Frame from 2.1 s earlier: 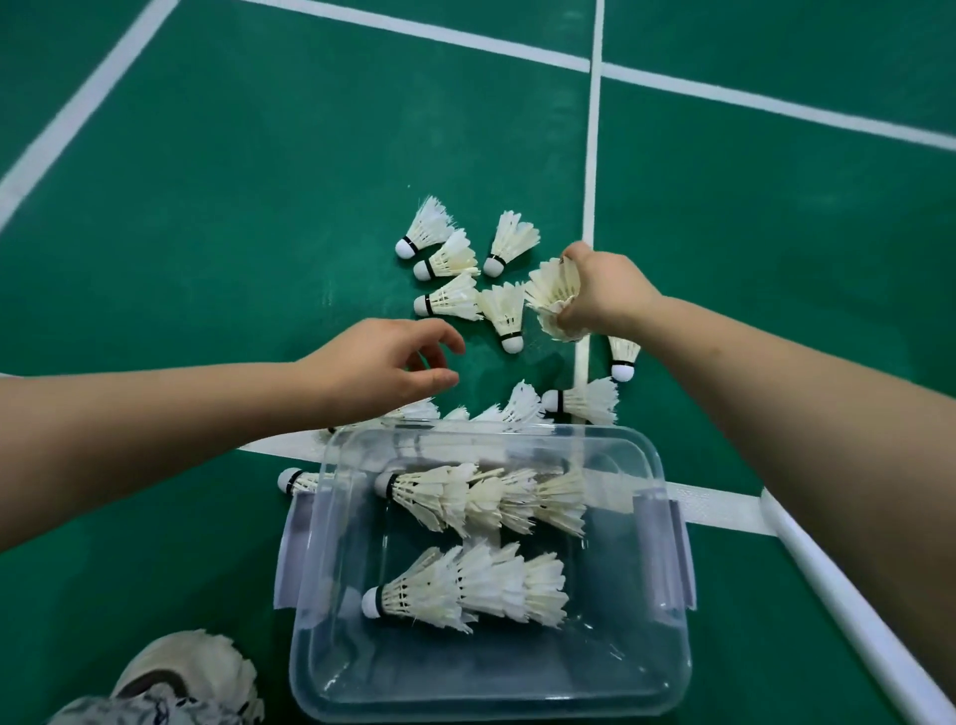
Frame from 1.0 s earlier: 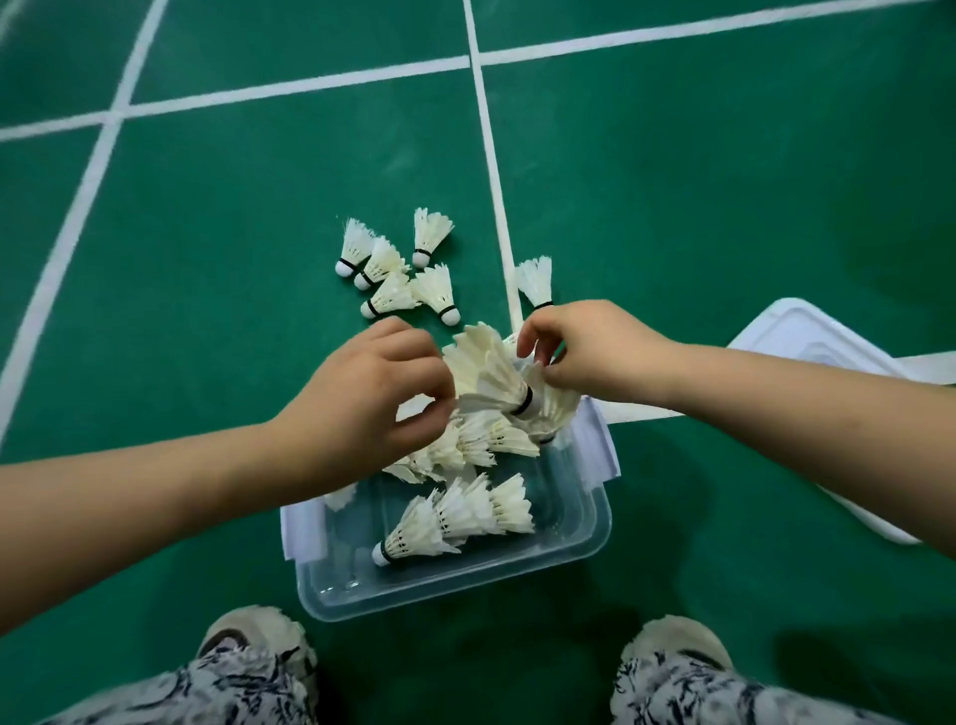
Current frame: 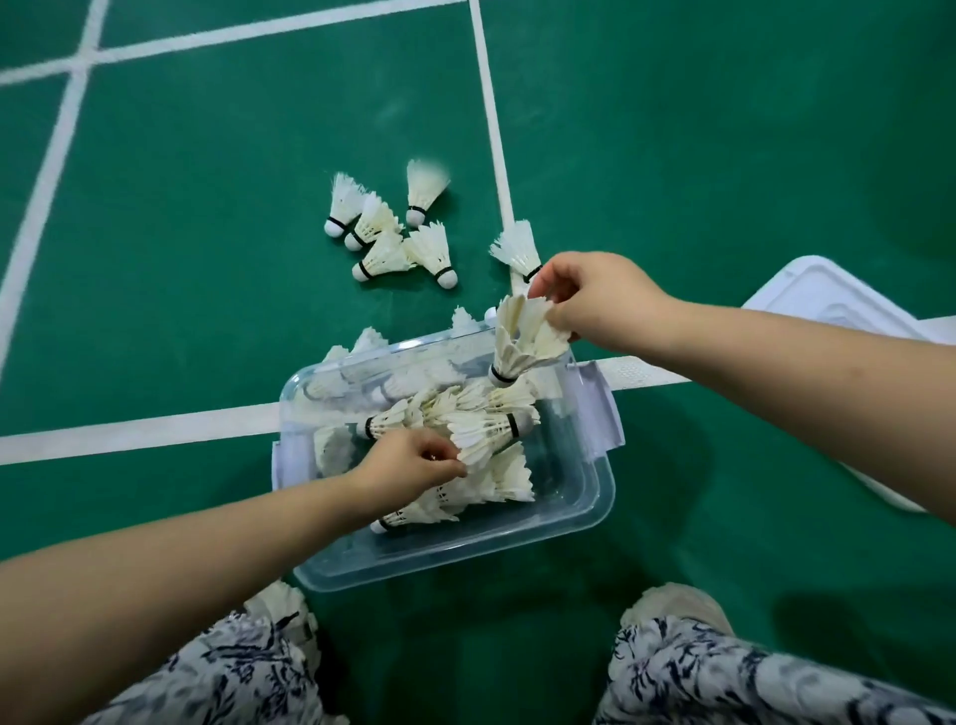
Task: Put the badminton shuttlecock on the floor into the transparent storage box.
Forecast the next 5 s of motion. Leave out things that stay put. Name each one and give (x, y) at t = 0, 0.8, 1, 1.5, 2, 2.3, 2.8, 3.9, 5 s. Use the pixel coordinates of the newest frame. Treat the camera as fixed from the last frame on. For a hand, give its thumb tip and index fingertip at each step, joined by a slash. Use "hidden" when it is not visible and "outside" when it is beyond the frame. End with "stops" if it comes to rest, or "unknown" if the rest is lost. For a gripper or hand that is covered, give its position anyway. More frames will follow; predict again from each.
cream feather shuttlecock: (490, 432) (517, 440) (519, 439) (518, 436) (514, 421) (516, 425) (521, 432) stops
cream feather shuttlecock: (524, 338) (508, 361) (507, 361) (507, 363) (506, 358) (505, 359) (499, 358) (490, 433) (486, 433)
left hand: (471, 465)/(466, 473) (495, 476)/(481, 473) (486, 461)/(479, 461) (505, 453)/(474, 426) (499, 416)/(478, 443) (504, 440)/(477, 462) (497, 386)/(474, 320) (488, 416)/(459, 451) (389, 252)/(397, 268)
right hand: (563, 305)/(527, 297) (539, 329)/(505, 319) (537, 330)/(505, 321) (530, 333)/(503, 326) (522, 323)/(501, 318) (521, 327)/(500, 319) (505, 324)/(488, 317) (554, 271)/(537, 267) (519, 327)/(493, 240)

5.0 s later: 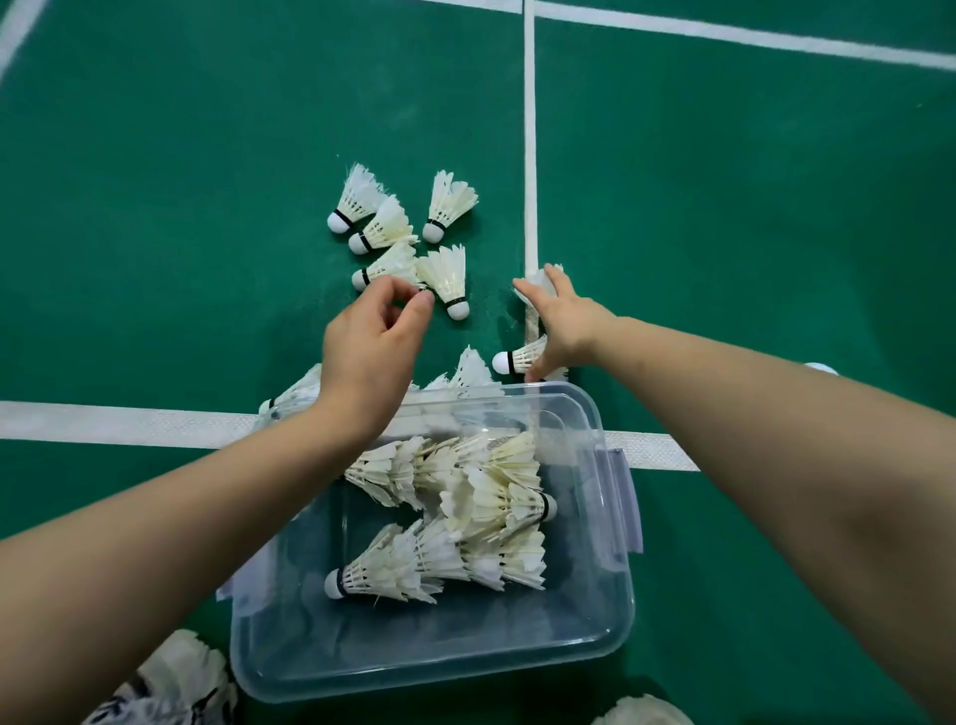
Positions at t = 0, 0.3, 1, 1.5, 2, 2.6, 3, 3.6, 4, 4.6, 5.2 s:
white feather shuttlecock: (523, 359) (518, 360) (554, 297) (586, 403) (429, 482) (461, 501) (444, 518) stops
white feather shuttlecock: (538, 288) (522, 305) (568, 232) (599, 333) (612, 427) (559, 430) (507, 460) (375, 506) (376, 517) (392, 530) (377, 527)
left hand: (424, 287)/(428, 306) (403, 290)/(411, 312) (476, 326)/(482, 350) (571, 393)/(583, 394) (445, 483)/(418, 450) (467, 534)/(468, 433) (448, 523)/(440, 402) (357, 518)/(326, 526) (384, 525)/(354, 539) (418, 537)/(370, 525) (409, 514)/(386, 462)
right hand: (530, 381)/(517, 279) (529, 375)/(513, 311) (545, 313)/(543, 260) (552, 421)/(560, 350) (581, 452)/(587, 409) (535, 455)/(527, 415) (520, 497)/(465, 380) (432, 487)/(393, 389) (462, 372)/(439, 330) (468, 302)/(471, 320) (451, 317)/(449, 364)

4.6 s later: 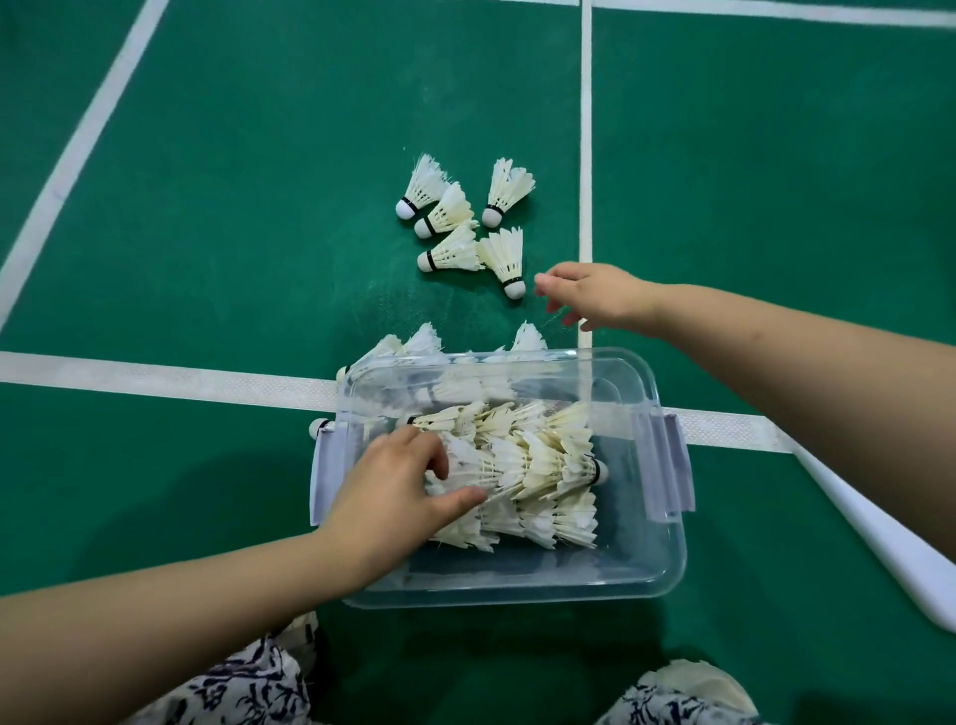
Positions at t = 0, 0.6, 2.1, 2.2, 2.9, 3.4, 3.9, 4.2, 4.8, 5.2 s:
transparent storage box: (503, 478) (503, 478) (503, 478) (503, 478) (503, 478) (503, 478) (503, 478) (503, 478) (504, 514) (487, 569)
white feather shuttlecock: (527, 344) (527, 344) (501, 299) (471, 344) (405, 432) (441, 478) (428, 478) (399, 448) stops
left hand: (488, 482)/(444, 471) (480, 462)/(457, 418) (470, 396)/(428, 312) (461, 398)/(425, 289) (408, 405)/(389, 409) (445, 465)/(445, 477) (439, 473)/(422, 462) (376, 448)/(390, 448) (367, 377)/(375, 335) (417, 382)/(430, 308)
right hand: (533, 276)/(533, 295) (515, 291)/(511, 338) (517, 243)/(499, 274) (475, 330)/(467, 317) (470, 376)/(470, 379) (494, 392)/(489, 405) (518, 398)/(518, 413) (548, 367)/(533, 368) (540, 383)/(519, 370) (516, 436)/(493, 417)

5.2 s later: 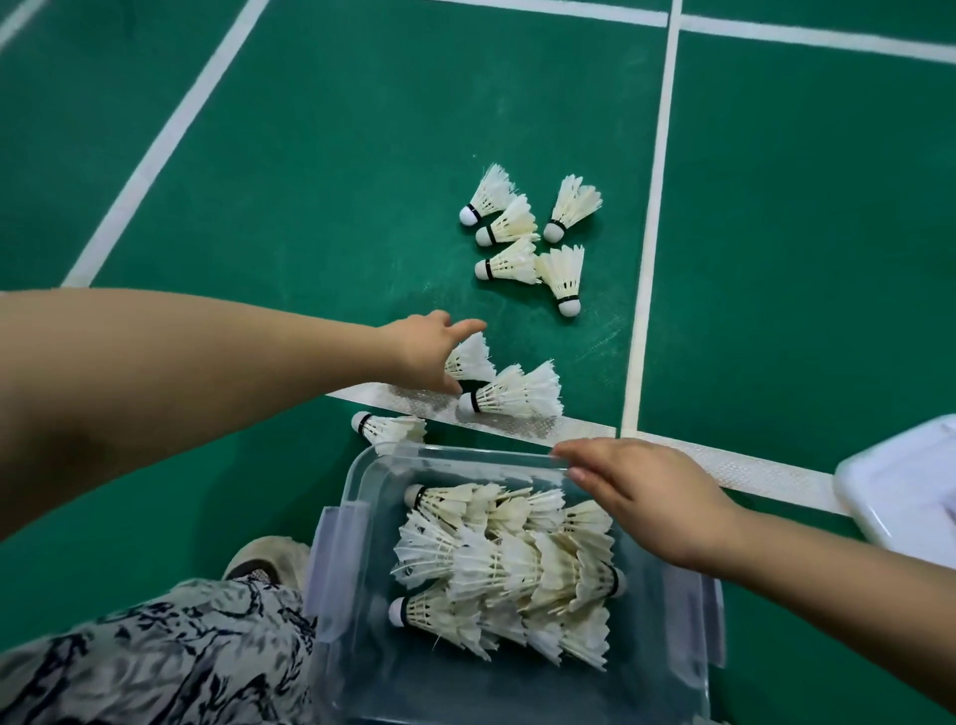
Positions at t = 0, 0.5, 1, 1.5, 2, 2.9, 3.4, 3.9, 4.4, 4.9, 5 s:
transparent storage box: (515, 590) (512, 595) (520, 576) (544, 481) (537, 477) stops
white feather shuttlecock: (469, 359) (475, 361) (467, 313) (499, 317) (489, 350) (483, 394) (472, 410) (467, 409) stops
white feather shuttlecock: (439, 367) (451, 370) (435, 321) (452, 319) (445, 368) (405, 348) (422, 370) (505, 398) (529, 393) (506, 404) (505, 406)
left hand: (463, 389)/(483, 317) (460, 387)/(499, 340) (453, 350)/(470, 290) (473, 355)/(507, 272) (477, 410)/(526, 301) (431, 384)/(461, 269) (442, 408)/(484, 299) (522, 437)/(566, 309) (498, 394)/(528, 272) (491, 362)/(508, 279) (490, 353)/(504, 286)
right hand: (562, 459)/(538, 435) (562, 461)/(537, 437) (570, 439)/(546, 417) (592, 359)/(576, 343) (499, 377)/(507, 384) (495, 399)/(502, 411) (495, 403)/(488, 389) (506, 441)/(504, 406) (536, 413)/(541, 420) (528, 423)/(518, 418) (528, 422)/(514, 419)

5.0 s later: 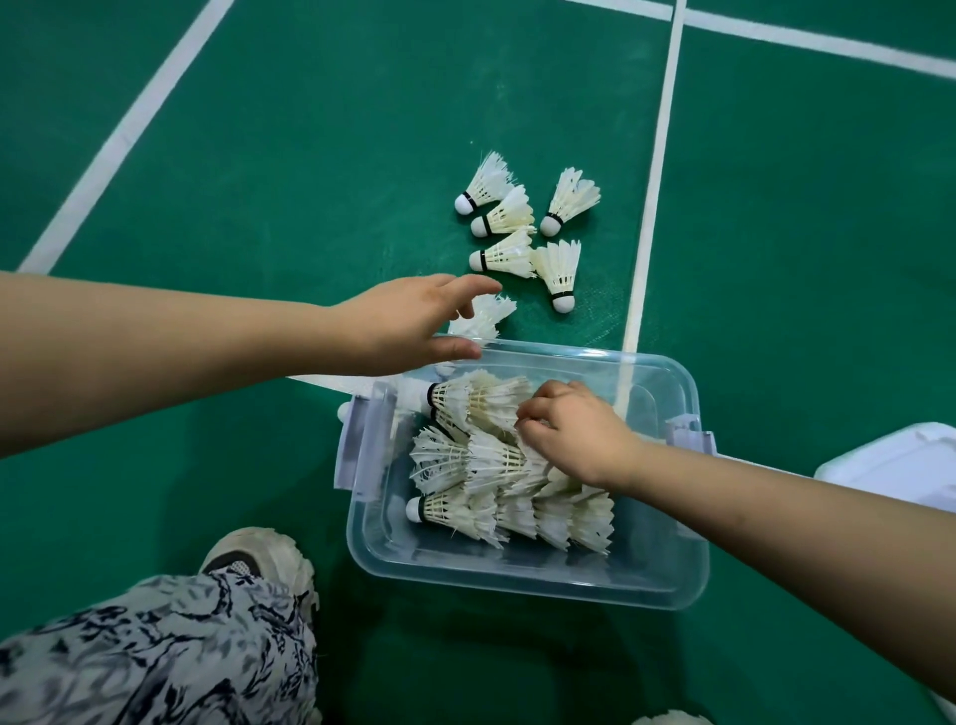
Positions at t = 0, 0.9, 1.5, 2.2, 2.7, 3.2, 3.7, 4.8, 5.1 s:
white feather shuttlecock: (488, 314) (488, 314) (485, 304) (526, 235) (528, 359) (574, 404) (531, 413) (516, 401) (516, 401)
white feather shuttlecock: (466, 333) (466, 333) (463, 331) (457, 278) (481, 370) (474, 343) (514, 372) (579, 401) (557, 408)
left hand: (486, 348)/(502, 279) (477, 295)/(482, 238) (477, 330)/(483, 275) (488, 282)/(563, 200) (491, 392)/(573, 289) (472, 362)/(524, 248) (505, 392)/(568, 282) (440, 342)/(462, 229) (404, 321)/(415, 222)
right hand: (520, 418)/(505, 414) (542, 350)/(539, 338) (544, 355)/(539, 343) (537, 258)/(544, 263) (557, 378)/(550, 365) (590, 407)/(619, 437) (546, 411)/(548, 427) (588, 403)/(597, 420) (566, 410)/(573, 424)

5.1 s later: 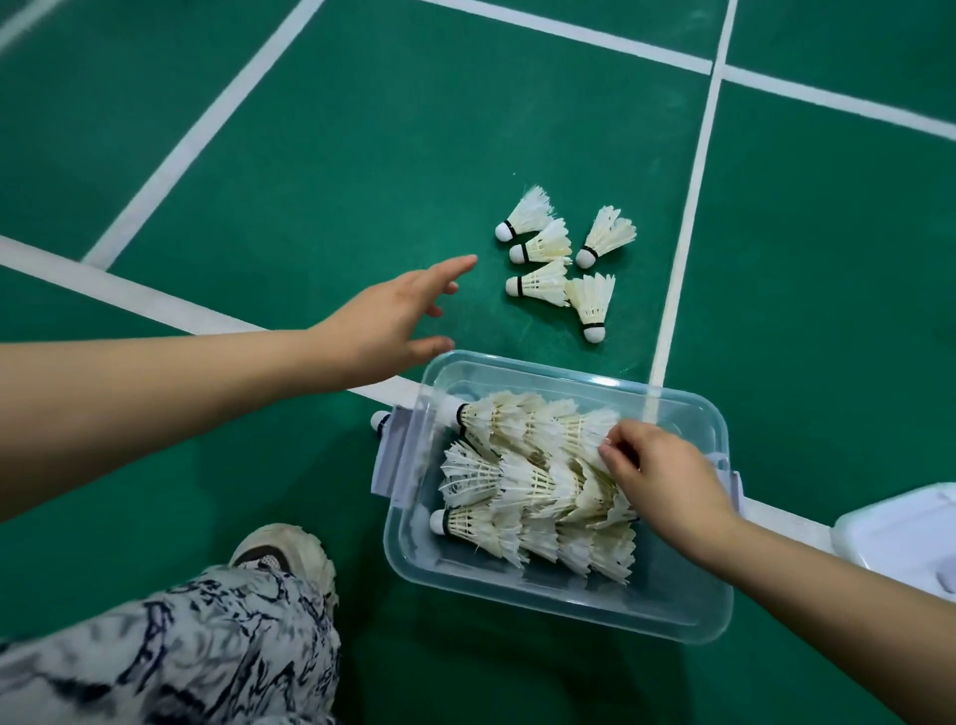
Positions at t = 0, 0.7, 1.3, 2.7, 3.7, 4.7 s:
white feather shuttlecock: (382, 422) (382, 422) (363, 415) (619, 428) (605, 434) (605, 434)
cream feather shuttlecock: (592, 306) (592, 306) (592, 306) (592, 306) (592, 306) (611, 295)
pair of feather shuttlecocks: (541, 265) (541, 265) (541, 265) (541, 265) (554, 266) (560, 246)
left hand: (453, 340)/(474, 249) (361, 421)/(381, 383) (338, 411)/(349, 389) (503, 421)/(508, 398) (548, 306)/(582, 229) (560, 302)/(545, 269)
right hand: (598, 438)/(604, 452) (601, 479)/(591, 467) (598, 449)/(592, 459) (622, 432)/(648, 459) (600, 296)/(612, 245) (620, 277)/(620, 277)

